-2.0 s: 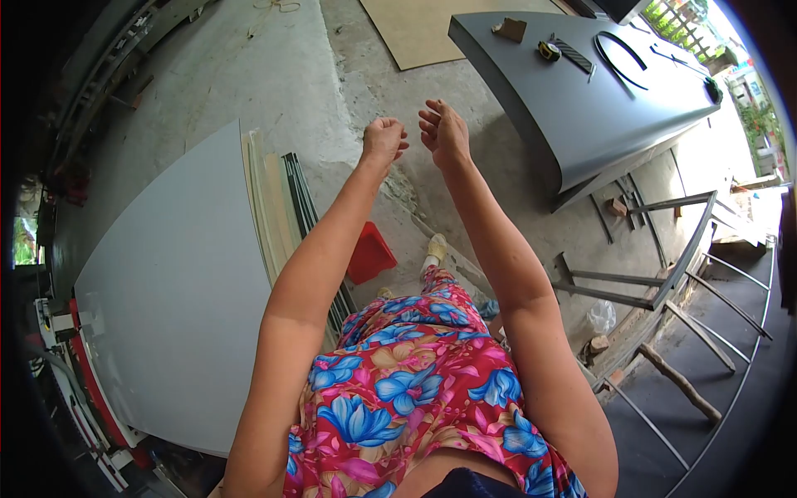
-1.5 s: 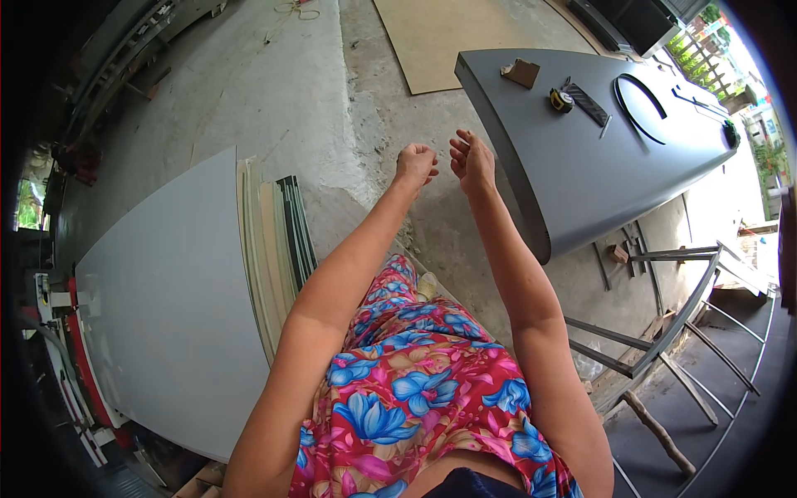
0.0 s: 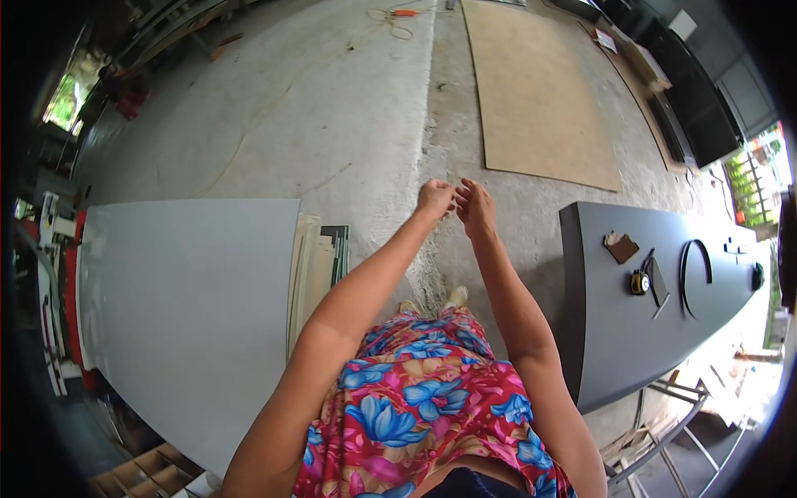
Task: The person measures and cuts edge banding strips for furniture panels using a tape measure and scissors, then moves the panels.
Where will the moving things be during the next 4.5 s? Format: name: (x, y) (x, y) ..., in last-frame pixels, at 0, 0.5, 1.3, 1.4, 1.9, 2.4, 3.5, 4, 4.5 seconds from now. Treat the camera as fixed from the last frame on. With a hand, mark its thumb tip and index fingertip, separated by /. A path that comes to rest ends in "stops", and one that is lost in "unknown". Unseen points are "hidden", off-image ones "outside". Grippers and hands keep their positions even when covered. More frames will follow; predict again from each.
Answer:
left hand: (453, 183)/(450, 182) (485, 160)/(483, 159) (554, 137)/(552, 140) (554, 130)/(552, 132) (542, 104)/(541, 107) (571, 108)/(570, 111) (626, 155)/(623, 158) (625, 160)/(621, 159) (621, 159)/(616, 157)
right hand: (472, 178)/(463, 176) (509, 156)/(503, 153) (570, 135)/(565, 132) (571, 130)/(566, 128) (556, 109)/(553, 107) (583, 115)/(581, 112) (639, 165)/(639, 164) (643, 183)/(643, 185) (635, 232)/(637, 243)

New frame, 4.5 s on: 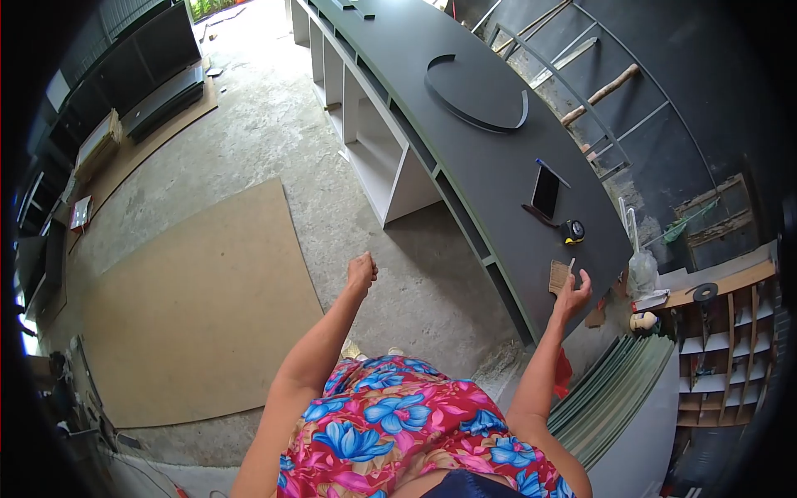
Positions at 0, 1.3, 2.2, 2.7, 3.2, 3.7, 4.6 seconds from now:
small flat scraper blade: hidden hidden (541, 245) (500, 229) (464, 216) (434, 140) (353, 51)
left hand: (369, 253)/(374, 265) (350, 268)/(358, 276) (311, 286)/(317, 290) (321, 286)/(330, 293) (323, 264)/(330, 271) (341, 153)/(348, 161) (311, 65)/(313, 72)
right hand: (572, 275)/(580, 271) (549, 264)/(572, 260) (529, 245)/(545, 239) (495, 231)/(503, 220) (467, 209)/(470, 201) (434, 137)/(437, 130) (353, 44)/(356, 42)

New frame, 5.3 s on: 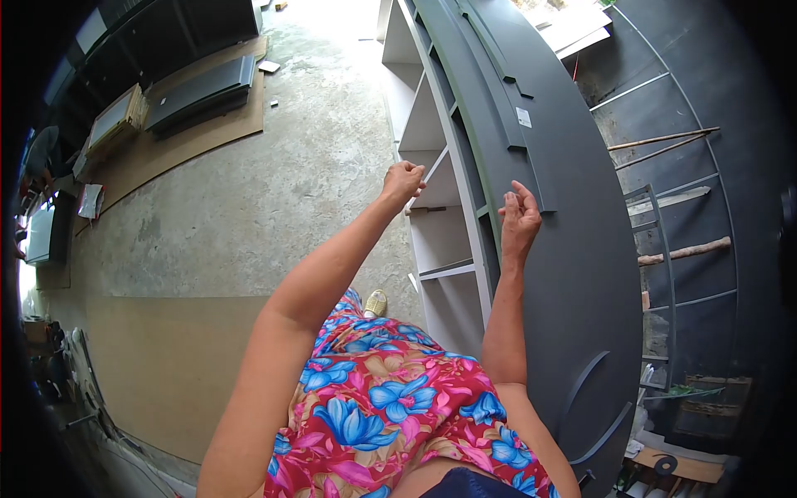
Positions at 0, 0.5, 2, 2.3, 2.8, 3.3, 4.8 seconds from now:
small flat scraper blade: (507, 205) (456, 91) outside outside outside outside hidden
left hand: (424, 165)/(421, 172) (416, 84)/(414, 92) (377, 4)/(377, 9) outside outside outside outside
right hand: (512, 194)/(515, 184) (458, 82)/(461, 79) outside outside outside outside outside

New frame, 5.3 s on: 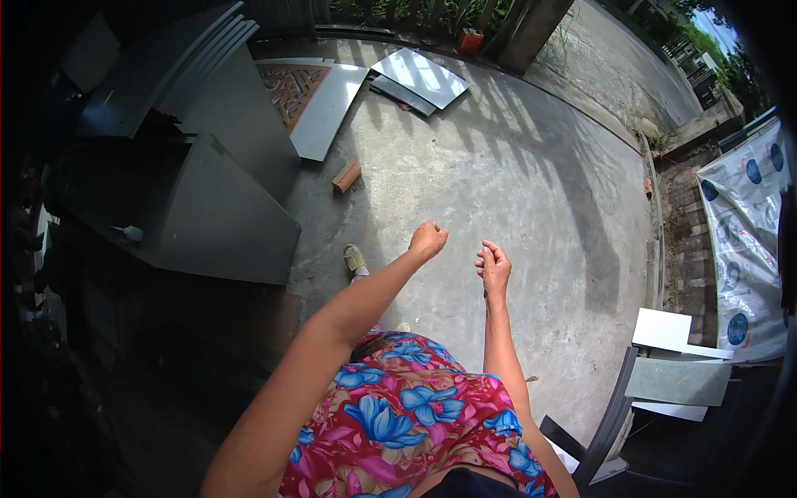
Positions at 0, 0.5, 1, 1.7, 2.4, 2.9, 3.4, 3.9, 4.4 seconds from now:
left hand: (445, 233)/(439, 236) (409, 150)/(404, 155) (404, 121)/(399, 127) (460, 96)/(455, 101) (455, 45)/(451, 49) (459, 53)/(456, 58) (465, 71)/(461, 74) (441, 89)/(438, 93) (427, 103)/(418, 108)
right hand: (486, 248)/(484, 243) (433, 160)/(432, 159) (437, 127)/(435, 128) (492, 107)/(489, 108) (475, 45)/(473, 48) (474, 46)/(472, 50) (471, 56)/(471, 59) (457, 71)/(456, 74) (449, 91)/(451, 96)

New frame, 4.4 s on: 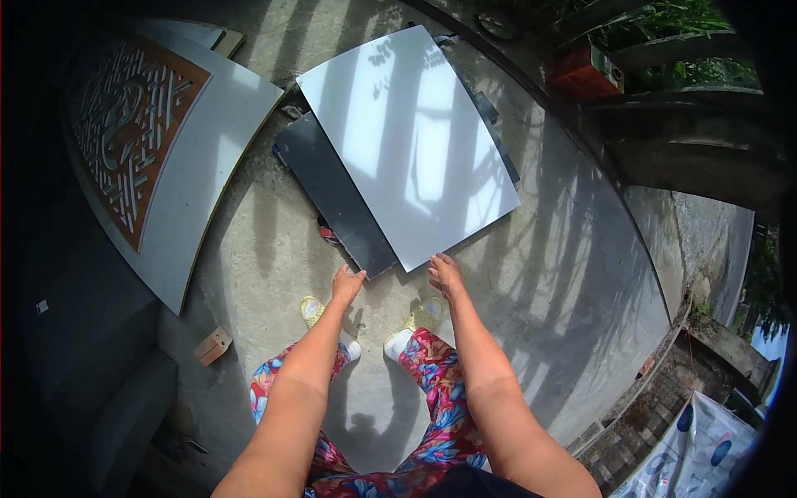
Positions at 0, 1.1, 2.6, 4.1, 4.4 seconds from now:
light grey rectangular panel: (408, 143) (453, 126) (626, 316) (627, 298) (627, 294)
dark grey glossy panel: (336, 193) (355, 189) (495, 229) (454, 220) (442, 203)
left hand: (364, 272)/(344, 265) (391, 262)/(383, 267) (464, 399)/(454, 385) (454, 296)/(458, 280) (440, 255)/(435, 248)
right hand: (431, 256)/(434, 255) (497, 216)/(488, 213) (616, 384)/(610, 385) (629, 345)/(628, 354) (625, 344)/(626, 350)

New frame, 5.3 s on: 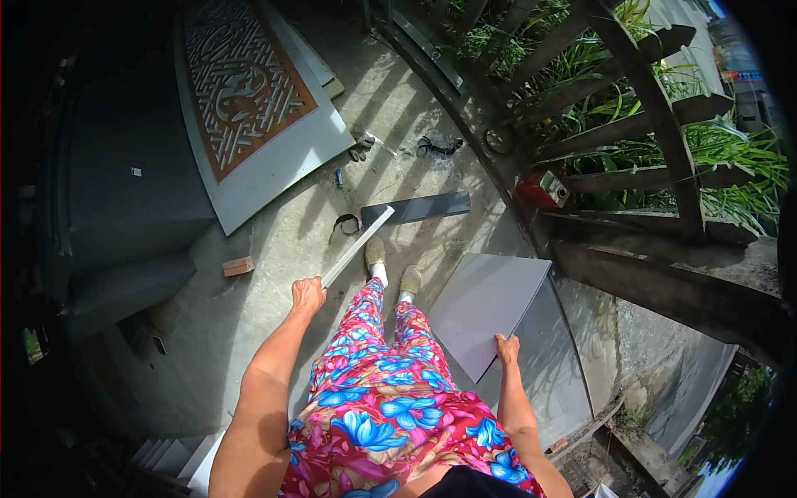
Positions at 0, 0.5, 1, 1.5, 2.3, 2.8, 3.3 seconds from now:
light grey rectangular panel: (487, 309) (470, 285) (447, 278) (403, 275) (262, 337) (238, 379) (246, 406)
dark grey glossy panel: (356, 248) (327, 309) (328, 340) (320, 374) (309, 419) (314, 424) (338, 419)
left hand: (324, 291)/(318, 288) (317, 347)/(309, 347) (331, 382)/(324, 386) (343, 407)/(341, 411) (338, 430)/(343, 428) (338, 428)/(345, 428) (352, 412)/(360, 411)
right hand: (497, 335)/(503, 338) (494, 313)/(498, 312) (476, 296)/(483, 293) (440, 283)/(449, 278) (266, 323)/(268, 316) (226, 362)/(227, 357) (229, 395)/(229, 391)

